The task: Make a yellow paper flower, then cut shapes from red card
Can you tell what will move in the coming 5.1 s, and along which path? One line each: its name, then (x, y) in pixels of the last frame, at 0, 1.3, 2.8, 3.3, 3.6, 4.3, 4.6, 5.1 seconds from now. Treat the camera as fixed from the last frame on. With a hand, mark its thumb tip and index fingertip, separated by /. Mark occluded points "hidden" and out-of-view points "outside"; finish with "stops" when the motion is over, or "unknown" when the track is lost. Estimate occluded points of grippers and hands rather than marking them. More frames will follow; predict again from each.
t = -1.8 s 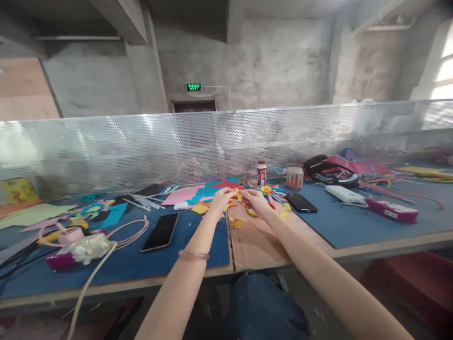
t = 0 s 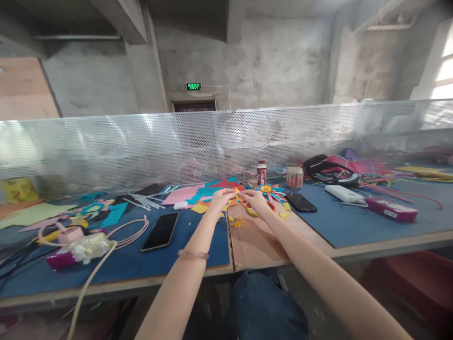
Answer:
small folded yellow paper piece: (237, 192) (235, 194) (256, 215) (254, 222) (254, 222) (254, 222) (254, 222) hidden
left hand: (238, 193)/(237, 193) (237, 191)/(238, 193) (213, 217)/(215, 213) (212, 213)/(215, 210) (209, 212)/(213, 211) (213, 211)/(211, 214) (211, 210)/(211, 209) (206, 209)/(207, 208)
right hand: (239, 194)/(238, 197) (238, 194)/(238, 201) (248, 210)/(248, 212) (246, 214)/(236, 220) (237, 211)/(225, 208) (247, 211)/(235, 222) (253, 208)/(247, 214) (237, 215)/(224, 222)

